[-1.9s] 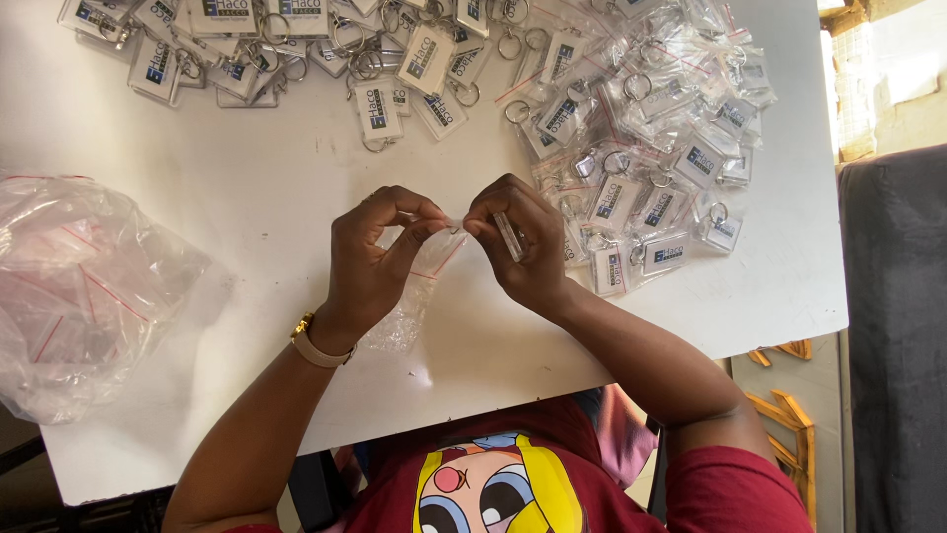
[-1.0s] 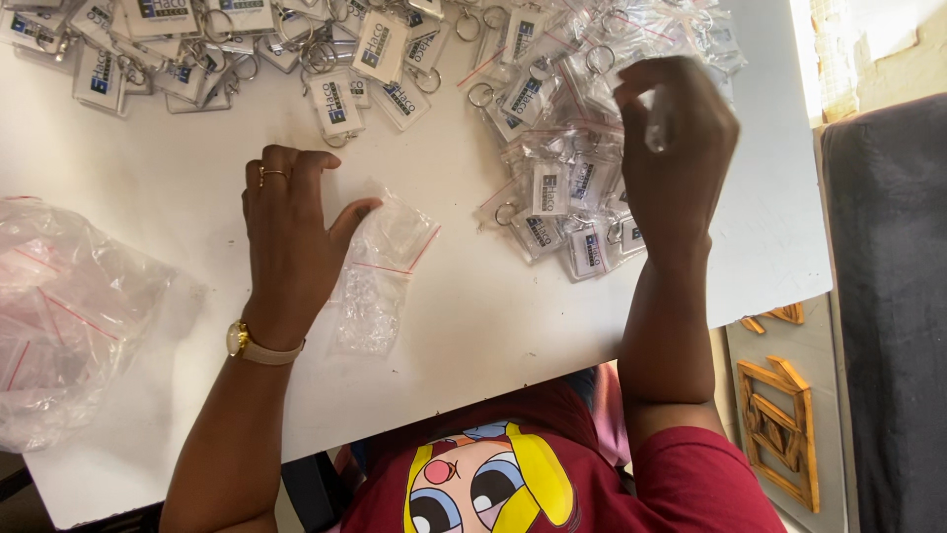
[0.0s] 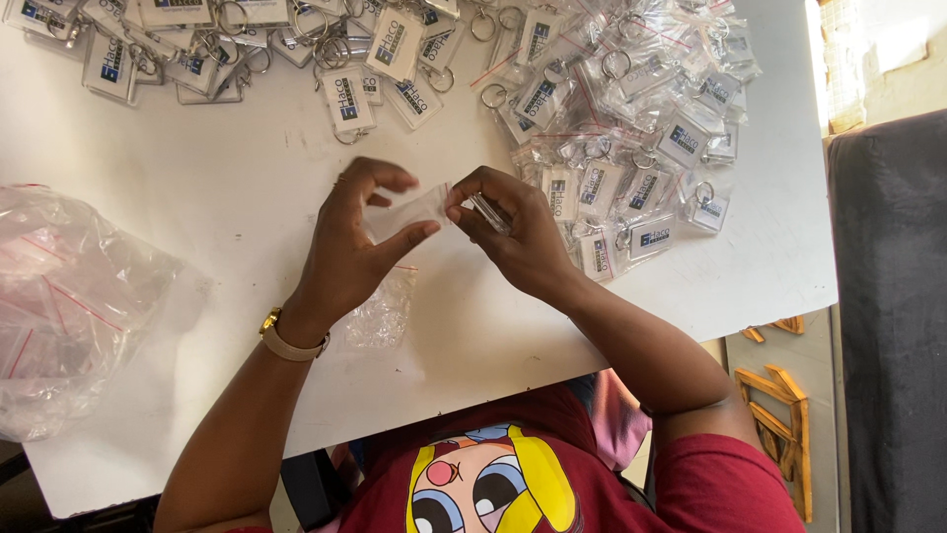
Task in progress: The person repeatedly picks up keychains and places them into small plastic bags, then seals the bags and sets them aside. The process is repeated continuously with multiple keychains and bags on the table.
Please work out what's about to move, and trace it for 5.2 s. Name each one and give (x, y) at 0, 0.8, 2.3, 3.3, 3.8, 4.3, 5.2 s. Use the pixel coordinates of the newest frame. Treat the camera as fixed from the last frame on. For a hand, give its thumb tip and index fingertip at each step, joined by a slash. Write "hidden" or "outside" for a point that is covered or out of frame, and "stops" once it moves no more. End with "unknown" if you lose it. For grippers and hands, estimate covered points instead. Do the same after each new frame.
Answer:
clear acrylic logo keychain: (490, 213) (484, 210) (467, 228) (410, 209) (418, 207) (413, 216) (419, 223)
clear acrylic logo keychain: hidden hidden hidden (481, 220) (497, 222) (490, 231) (506, 232)
left hand: (438, 223)/(411, 183) (426, 217)/(415, 217) (434, 222)/(434, 222) (385, 190)/(381, 183) (393, 192)/(434, 185) (376, 193)/(421, 196) (393, 223)/(435, 213)
right hand: (450, 211)/(447, 205) (457, 203)/(463, 176) (442, 250)/(467, 220) (441, 234)/(442, 210) (450, 208)/(452, 205) (447, 224)/(461, 202) (459, 222)/(476, 211)

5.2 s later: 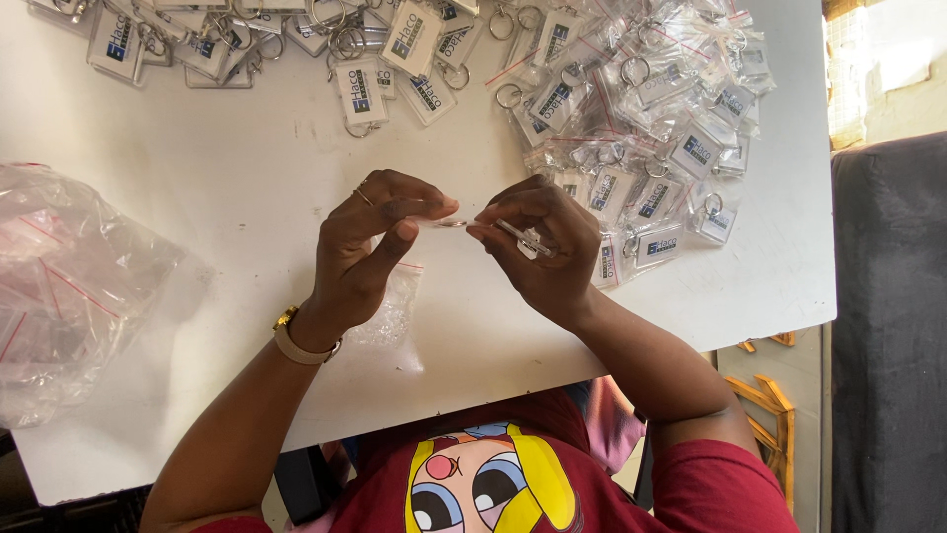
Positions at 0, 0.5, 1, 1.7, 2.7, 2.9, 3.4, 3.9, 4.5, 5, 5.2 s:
small clear zip bag: (436, 224) (448, 224) (451, 237) (459, 225) (718, 151) hidden hidden hidden hidden hidden hidden
clear acrylic logo keychain: (436, 224) (448, 224) (448, 237) (459, 225) (718, 151) hidden hidden hidden hidden hidden hidden
clear acrylic logo keychain: (522, 237) (517, 232) (511, 241) (525, 228) (816, 153) (769, 156) (497, 219) (518, 235) (522, 221) (516, 232) (517, 235)
small clear zip bag: (388, 306) (388, 306) (388, 306) (388, 306) (365, 255) (371, 245) (414, 229) (417, 233) (435, 224) (433, 235) (440, 239)
left hand: (411, 223)/(451, 214) (433, 216)/(436, 218) (445, 224)/(444, 234) (438, 216)/(437, 229) (379, 276)/(354, 223) (389, 245)/(371, 244) (416, 201)/(391, 189) (410, 196)/(395, 162) (409, 245)/(448, 188) (445, 230)/(438, 231) (448, 232)/(443, 231)
right hand: (475, 224)/(493, 213) (467, 223)/(476, 211) (462, 226)/(468, 223) (477, 217)/(494, 207) (774, 101)/(809, 102) (731, 111)/(743, 114) (454, 244)/(460, 194) (457, 243)/(476, 204) (474, 217)/(481, 206) (463, 230)/(471, 210) (467, 230)/(477, 216)

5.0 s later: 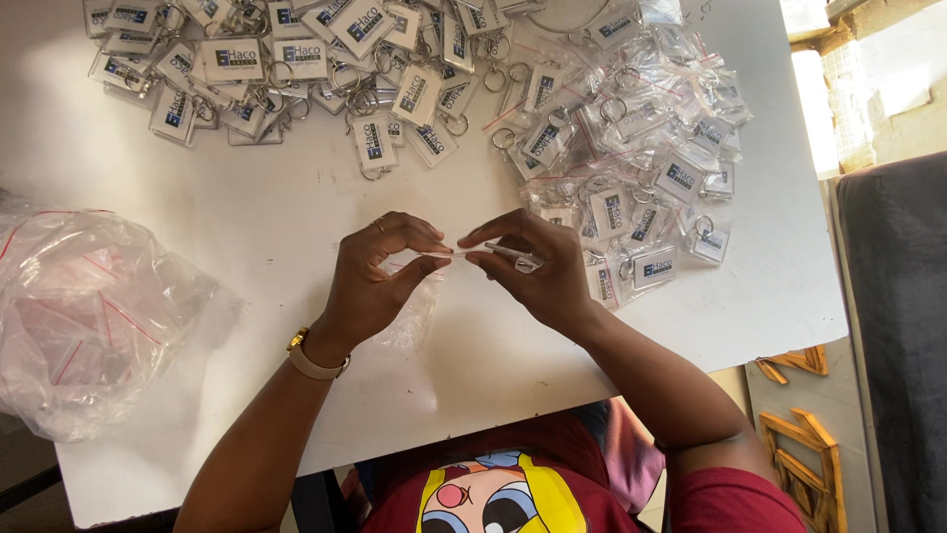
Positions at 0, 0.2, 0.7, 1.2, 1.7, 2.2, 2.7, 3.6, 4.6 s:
clear acrylic logo keychain: (511, 256) (511, 259) (517, 254) (493, 267) (484, 273) (483, 265) (478, 269) (444, 253) (446, 260)
small clear zip bag: (432, 258) (437, 261) (427, 264) (433, 261) (437, 269) (457, 271) (463, 280) (440, 256) (441, 263)
left hand: (448, 258)/(442, 259) (451, 260)/(446, 258) (451, 261)/(447, 266) (445, 256)/(442, 261) (449, 263)/(443, 268) (456, 266)/(457, 268) (463, 265)/(462, 270) (415, 228)/(437, 230) (438, 252)/(458, 249)
right hand: (463, 256)/(469, 239) (467, 257)/(475, 243) (470, 263)/(494, 229) (475, 265)/(475, 261) (469, 269)/(474, 266) (473, 266)/(478, 258) (471, 279)/(469, 250) (481, 251)/(476, 237) (467, 267)/(460, 261)

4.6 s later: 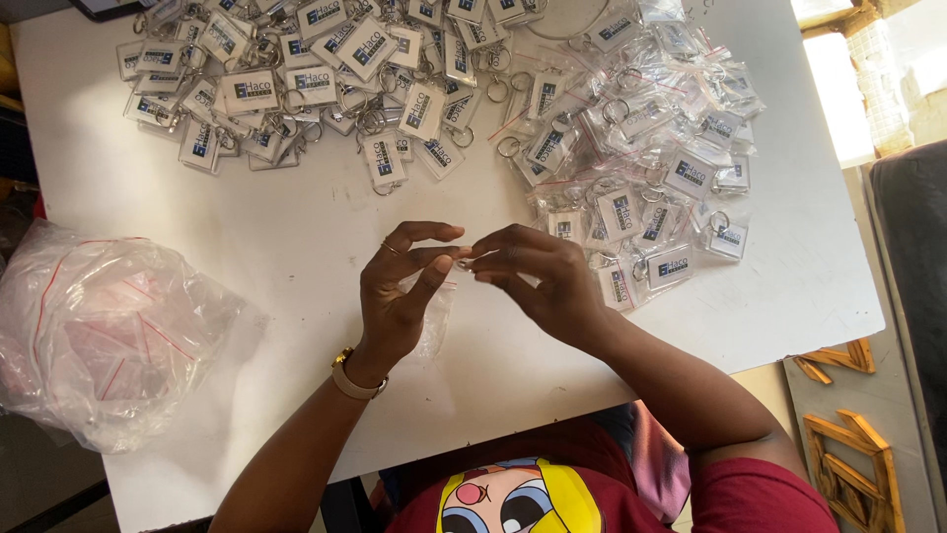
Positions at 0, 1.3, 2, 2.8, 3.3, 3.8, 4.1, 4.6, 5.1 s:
clear acrylic logo keychain: (456, 265) (470, 267) (472, 272) (465, 282) (462, 275) (462, 280) (462, 283) (474, 269) (535, 247)
small clear zip bag: (450, 268) (469, 269) (470, 273) (464, 284) (461, 277) (461, 282) (461, 284) (474, 271) (536, 247)
left hand: (447, 258)/(467, 254) (454, 262)/(459, 262) (461, 270)/(461, 273) (438, 262)/(465, 238) (466, 271)/(468, 272) (469, 276)/(469, 276) (473, 277)/(473, 279) (452, 267)/(457, 270) (434, 240)/(445, 238)
right hand: (477, 271)/(469, 266) (489, 268)/(500, 246) (492, 272)/(500, 262) (488, 284)/(499, 267) (482, 277)/(490, 254) (485, 277)/(497, 254) (484, 280)/(494, 250) (495, 266)/(519, 241) (557, 213)/(570, 216)

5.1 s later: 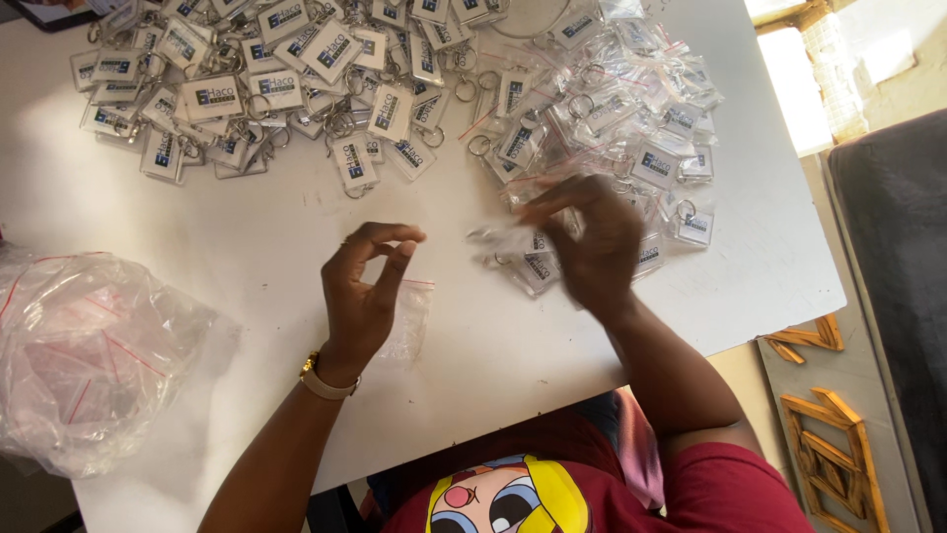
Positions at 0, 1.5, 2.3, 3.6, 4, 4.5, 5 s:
clear acrylic logo keychain: (506, 240) (620, 152) stops
small clear zip bag: (506, 240) (616, 152) stops
bunch of small zip bags: hidden hidden hidden (254, 340) (362, 331) (379, 323) (419, 319)
left hand: (408, 239)/(419, 237) (296, 249)/(331, 229) outside (100, 451)/outside (329, 421)/(298, 399) (401, 381)/(328, 312) (329, 246)/(313, 221)
right hand: (527, 206)/(540, 209) (399, 360)/(386, 326) (195, 385)/(184, 379) (207, 335)/(155, 361) (399, 342)/(341, 324) (425, 410)/(373, 329) (450, 298)/(439, 274)

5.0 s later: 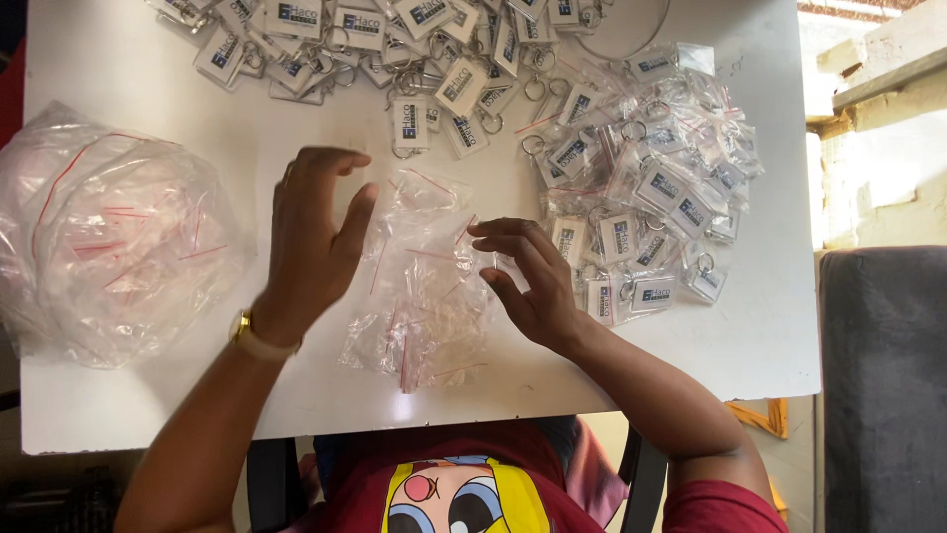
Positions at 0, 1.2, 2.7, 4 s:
clear acrylic logo keychain: (410, 121) hidden (500, 250) (527, 274)
clear acrylic logo keychain: (460, 86) (460, 86) hidden (488, 261)
left hand: (374, 187)/(365, 159) (478, 249)/(474, 241) (489, 114)/(483, 60) (493, 249)/(493, 254)
right hand: (480, 272)/(473, 246) (482, 248)/(495, 229) (511, 242)/(497, 232) (494, 256)/(502, 245)

